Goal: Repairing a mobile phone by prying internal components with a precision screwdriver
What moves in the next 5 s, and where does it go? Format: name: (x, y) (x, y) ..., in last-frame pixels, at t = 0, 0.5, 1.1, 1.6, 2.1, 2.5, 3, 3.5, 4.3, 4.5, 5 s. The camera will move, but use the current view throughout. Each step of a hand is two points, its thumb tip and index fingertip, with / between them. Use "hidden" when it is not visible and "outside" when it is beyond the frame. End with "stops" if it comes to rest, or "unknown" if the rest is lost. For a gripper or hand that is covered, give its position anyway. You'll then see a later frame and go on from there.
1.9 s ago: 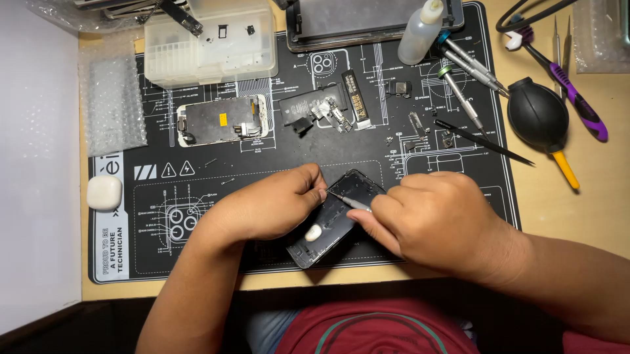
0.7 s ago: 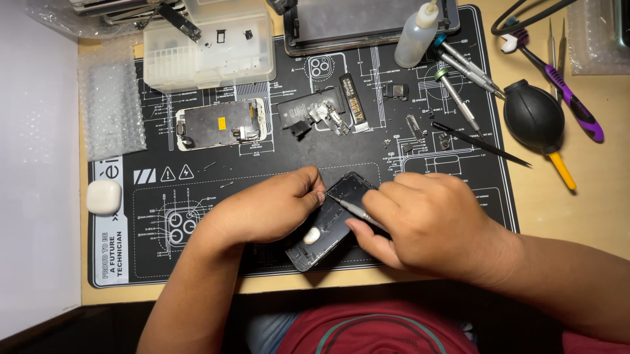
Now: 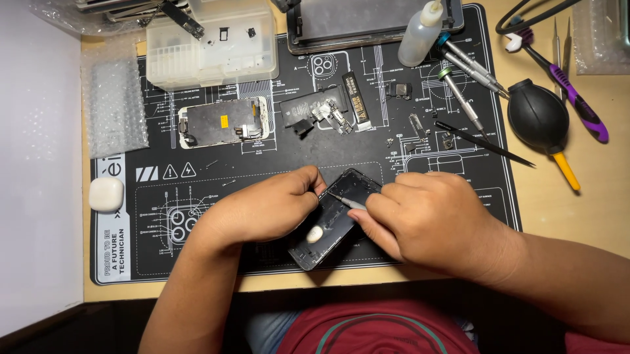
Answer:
black phone back housing: (334, 220) (334, 223) (333, 221) (305, 212) (214, 119) (224, 124) (231, 99) (209, 76) (206, 53) (201, 54) (212, 59)
silver precision screwdriver with red cap: (358, 206) (359, 208) (360, 206) (373, 204) (420, 139) (394, 157) (378, 131) (327, 120) (330, 118) (325, 135) (324, 134)
left hand: (309, 199)/(319, 203) (317, 196)/(318, 202) (321, 195)/(317, 203) (300, 183)/(302, 193) (197, 108)/(205, 107) (204, 123)/(210, 75) (176, 86)/(191, 81) (155, 86)/(158, 88) (189, 104)/(150, 58) (183, 107)/(136, 49) (194, 109)/(151, 54)
right hand: (353, 212)/(391, 220) (353, 212)/(384, 215) (348, 208)/(396, 223) (372, 219)/(388, 210) (415, 142)/(427, 138) (392, 160)/(385, 151) (374, 140)/(376, 91) (328, 125)/(348, 86) (330, 118)/(352, 83) (326, 133)/(341, 92) (323, 127)/(339, 91)

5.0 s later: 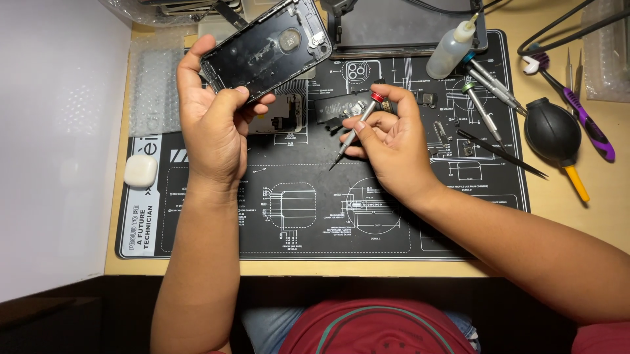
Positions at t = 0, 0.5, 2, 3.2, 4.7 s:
black phone back housing: (266, 51) (267, 52) (263, 52) (359, 127) (367, 165)
silver precision screwdriver with red cap: (355, 130) (358, 128) (357, 133) (443, 128) (415, 152)
left hand: (244, 94)/(213, 41) (245, 94)/(216, 44) (242, 94)/(212, 45) (330, 149)/(320, 96) (349, 180)/(348, 130)
right hand: (355, 123)/(373, 92) (359, 121)/(376, 91) (349, 131)/(371, 92) (440, 127)/(513, 91) (412, 161)/(467, 116)

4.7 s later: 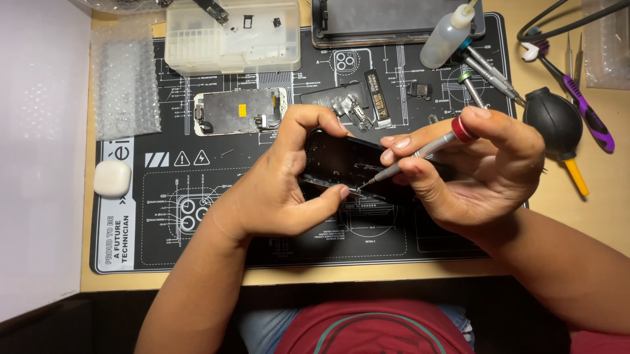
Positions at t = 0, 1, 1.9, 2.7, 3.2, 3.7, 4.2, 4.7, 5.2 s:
black phone back housing: (359, 171) (361, 171) (366, 171) (367, 172) (368, 172) (372, 173) (373, 174) (371, 172) (343, 138)
silver precision screwdriver with red cap: (413, 157) (403, 161) (400, 164) (393, 147) (392, 146) (394, 148) (392, 146) (382, 145) (492, 123)
left hand: (340, 186)/(338, 133) (337, 185)/(334, 132) (345, 182)/(336, 142) (349, 195)/(345, 142) (352, 196)/(343, 141) (353, 196)/(342, 141) (355, 197)/(342, 142) (355, 195)/(342, 137) (321, 151)/(288, 77)
right hand: (409, 166)/(472, 119) (398, 172)/(452, 122) (389, 180)/(444, 134) (385, 155)/(428, 100) (402, 144)/(424, 95) (383, 159)/(425, 104) (386, 147)/(419, 103) (380, 150)/(403, 93) (501, 119)/(616, 68)

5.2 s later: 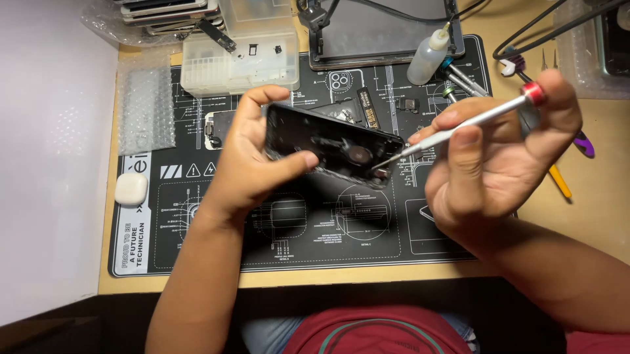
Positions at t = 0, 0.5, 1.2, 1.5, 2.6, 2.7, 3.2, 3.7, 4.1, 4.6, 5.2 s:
black phone back housing: (333, 146) (293, 141) (316, 196) stops
silver precision screwdriver with red cap: (458, 129) (458, 115) (422, 119) (412, 123) (392, 134) (393, 134) (391, 136) (392, 137) (390, 142) (369, 183) (375, 179)
tiny thin metal pin: hidden hidden hidden hidden (248, 184) (248, 184) (249, 184) (252, 182) (279, 176) (326, 166) (339, 163)
left hand: (314, 158)/(285, 95) (291, 130)/(287, 114) (324, 182)/(334, 168) (318, 177)/(332, 159) (240, 191)/(235, 193) (234, 188)/(238, 198) (238, 192)/(238, 196) (235, 188)/(239, 195) (270, 168)/(268, 165) (315, 166)/(310, 171) (331, 165)/(329, 156)
right hand: (466, 125)/(550, 80) (467, 109)/(540, 59) (428, 117)/(479, 76) (419, 119)/(461, 80) (394, 133)/(424, 100) (394, 134)/(426, 101) (393, 137)/(423, 102) (393, 138)/(423, 103) (381, 148)/(388, 116) (339, 174)/(340, 161) (350, 170)/(348, 163)

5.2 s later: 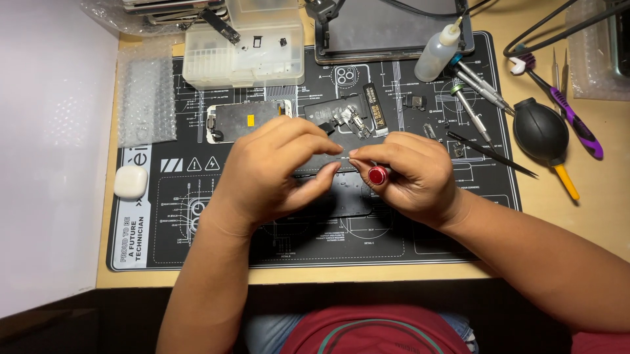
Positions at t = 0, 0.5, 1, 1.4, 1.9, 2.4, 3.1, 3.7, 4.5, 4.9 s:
black phone back housing: (326, 197) (326, 197) (324, 196) (325, 198) (318, 205) (314, 209) (314, 207) (315, 203) (317, 202) (319, 177)
silver precision screwdriver with red cap: (382, 176) (374, 171) (372, 176) (380, 169) (385, 162) (388, 160) (387, 158) (389, 156) (385, 166) (383, 171)
left hand: (338, 161)/(336, 151) (332, 156)/(332, 154) (315, 169)/(309, 169) (321, 171)/(318, 168) (328, 171)/(328, 170) (321, 172)/(323, 174) (320, 175)/(321, 176) (312, 154)/(316, 158) (309, 140)/(310, 137) (260, 89)/(256, 88)
right hand: (357, 166)/(355, 159) (359, 163)/(352, 153) (367, 172)/(370, 170) (366, 167)/(363, 165) (359, 169)/(356, 172) (362, 181)/(361, 183) (357, 174)/(362, 179) (361, 176)/(360, 178) (349, 179)/(344, 178) (348, 180)/(344, 177)

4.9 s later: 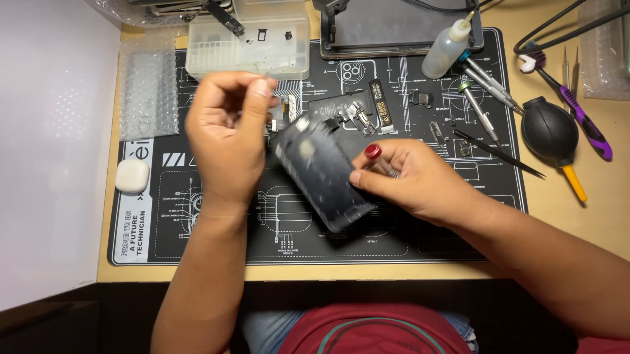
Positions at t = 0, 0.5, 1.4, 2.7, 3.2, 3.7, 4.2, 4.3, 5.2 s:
black phone back housing: (323, 173) (388, 107) (368, 151) (358, 186) (358, 190) (359, 196) (355, 198) (348, 191) (192, 80)
silver precision screwdriver with red cap: (388, 168) (407, 145) (449, 131) (399, 141) (395, 150) (397, 156) (394, 159) (389, 150) (355, 145)
left hand: (265, 82)/(261, 80) (334, 110)/(332, 106) (333, 129)/(335, 127) (349, 161)/(347, 149) (349, 164)/(349, 151) (347, 148)/(350, 151) (346, 165)/(354, 160) (335, 158)/(342, 154) (159, 66)/(165, 60)
right hand: (352, 177)/(348, 173) (349, 147)/(357, 125) (407, 119)/(400, 104) (365, 159)/(361, 162) (359, 165)/(363, 169) (366, 166)/(368, 175) (359, 165)/(361, 176) (367, 149)/(361, 165) (343, 162)/(350, 101)

